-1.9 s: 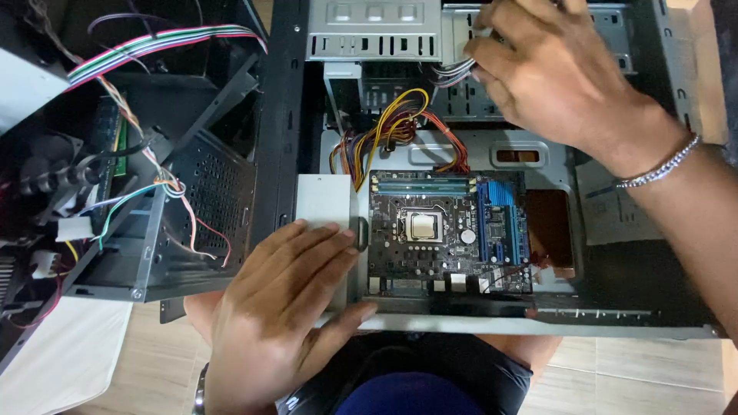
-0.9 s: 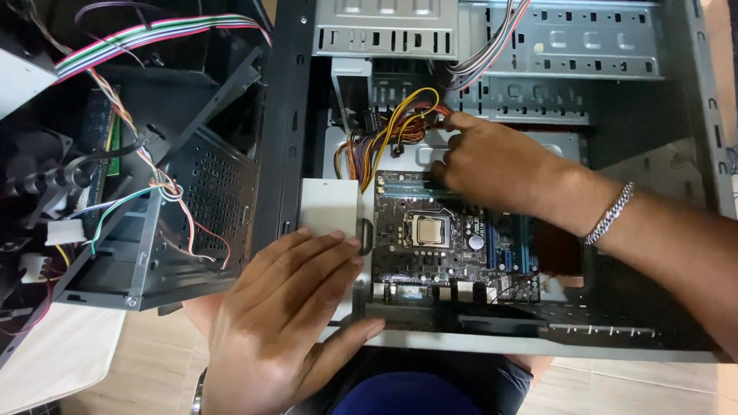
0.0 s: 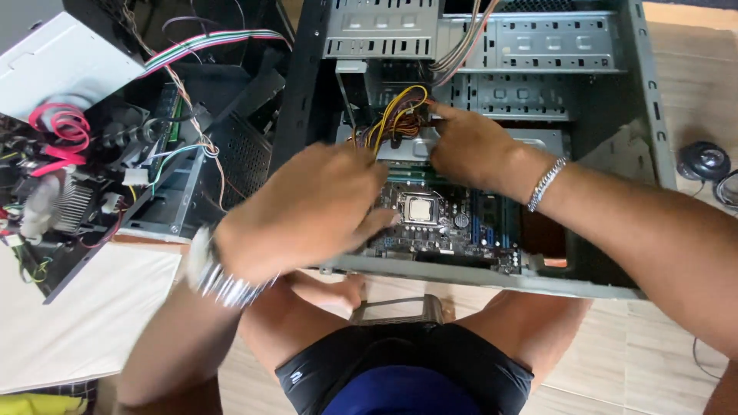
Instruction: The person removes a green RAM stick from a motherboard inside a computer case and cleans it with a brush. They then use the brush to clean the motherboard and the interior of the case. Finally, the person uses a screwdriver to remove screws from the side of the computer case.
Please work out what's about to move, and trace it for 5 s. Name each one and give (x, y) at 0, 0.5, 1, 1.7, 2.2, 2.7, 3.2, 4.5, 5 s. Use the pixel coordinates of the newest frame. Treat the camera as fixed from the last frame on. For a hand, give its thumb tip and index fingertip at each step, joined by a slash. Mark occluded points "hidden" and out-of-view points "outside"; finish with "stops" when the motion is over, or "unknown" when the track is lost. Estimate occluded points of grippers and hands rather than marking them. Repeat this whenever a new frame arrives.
yellow, red and orange power cable bundle: (406, 115) (424, 99) (422, 94) (424, 110) (420, 107) (419, 108) (415, 107) (411, 112) (411, 115)
left hand: (395, 217)/(366, 198) (450, 171)/(432, 150) (420, 169)/(418, 145) (393, 158)/(413, 138) (394, 156)/(409, 142) (381, 161)/(405, 137) (380, 163)/(405, 139) (373, 164)/(404, 133) (383, 158)/(407, 130)
right hand: (468, 175)/(467, 174) (458, 154)/(454, 157) (469, 161)/(466, 163) (463, 176)/(486, 173) (463, 177)/(485, 186) (463, 172)/(501, 183) (470, 166)/(492, 169) stops

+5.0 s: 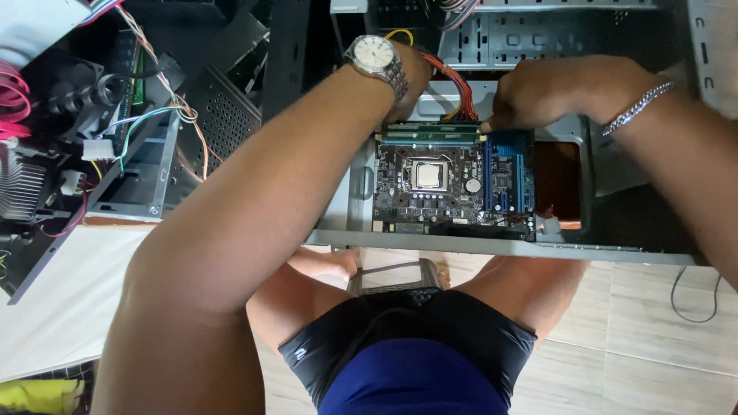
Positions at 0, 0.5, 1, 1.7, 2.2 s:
green RAM stick: (431, 129) (432, 128) (444, 122) outside outside
left hand: (382, 119)/(406, 88) (399, 116)/(421, 87) (422, 102)/(425, 105) (470, 37)/(458, 16) (474, 60)/outside
right hand: (484, 124)/(505, 124) (487, 126)/(509, 127) (503, 119)/(488, 97) outside outside

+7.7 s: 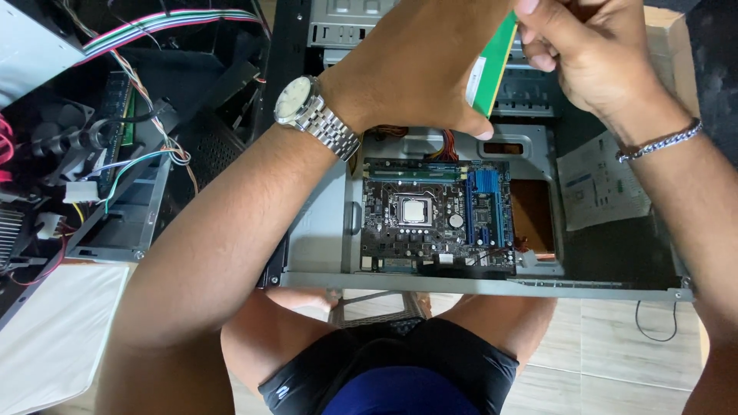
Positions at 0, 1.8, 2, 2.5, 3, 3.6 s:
green RAM stick: (494, 58) hidden (285, 135) (253, 389) (312, 399) (281, 380)
right hand: (521, 6)/(528, 20) (480, 83)/(482, 82) (469, 81)/(477, 80) (463, 77)/(458, 58) (344, 195)/(372, 171) (583, 276)/(580, 197)

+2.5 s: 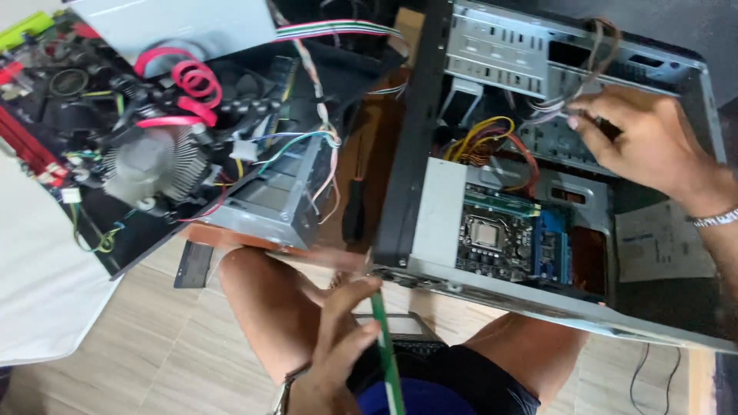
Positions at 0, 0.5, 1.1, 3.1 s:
green RAM stick: (387, 352) (433, 372) (425, 345) (380, 355)
left hand: (357, 377)/(375, 305) (424, 403)/(456, 358) (399, 324)/(377, 270) (378, 339)/(355, 337)
right hand: (575, 125)/(575, 108) (495, 199)/(520, 183) (719, 298)/(724, 234) (539, 271)/(556, 213)

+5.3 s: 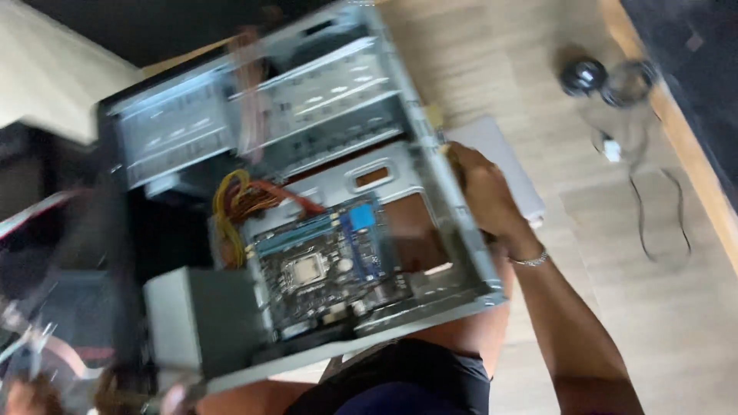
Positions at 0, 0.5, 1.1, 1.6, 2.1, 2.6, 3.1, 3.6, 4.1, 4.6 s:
green RAM stick: hidden (145, 359) (150, 358) (135, 375) outside outside outside outside (131, 396) (161, 364)
wooden paintbrush with red tip: (444, 144) (519, 1) (131, 401) outside (104, 414) outside (192, 337) (156, 372) (202, 334) (165, 376)
left hand: (109, 382)/(23, 391) outside/(2, 368) outside/(3, 349) outside/(13, 363) outside outside outside outside outside outside/(27, 352)
right hand: (446, 174)/(441, 153) (571, 105)/(537, 72) (148, 414)/(75, 400) outside outside/(51, 410) outside (160, 369)/(183, 341) (133, 398)/(134, 372) (180, 366)/(209, 354) (117, 411)/(180, 386)

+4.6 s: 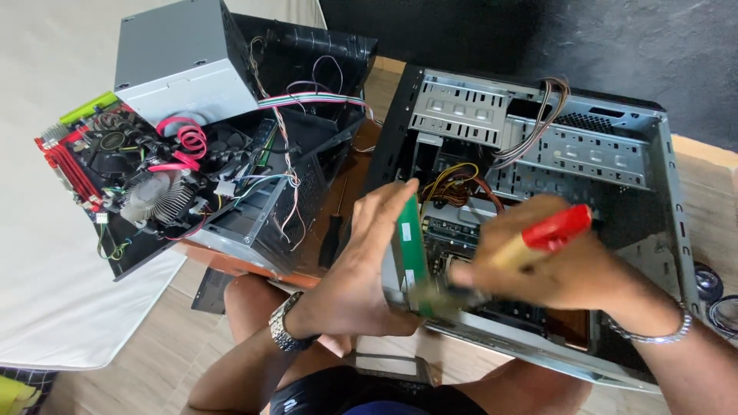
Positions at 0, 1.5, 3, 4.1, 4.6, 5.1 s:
green RAM stick: (413, 251) (268, 126) stops
green RAM stick: (452, 229) hidden (454, 234) (505, 158) (523, 209) hidden
wooden paintbrush with red tip: (507, 257) (474, 259) (478, 232) (543, 162) (556, 226) (527, 202)
left hand: (425, 324)/(414, 180) (325, 157)/(285, 131) (422, 233)/(413, 230) (487, 193)/(481, 190) (489, 318)/(506, 273) (441, 287)/(444, 165)
right hand: (459, 257)/(485, 272) (454, 244)/(471, 245) (495, 243)/(496, 239) (537, 148)/(533, 147) (524, 180)/(534, 173) (499, 187)/(514, 179)

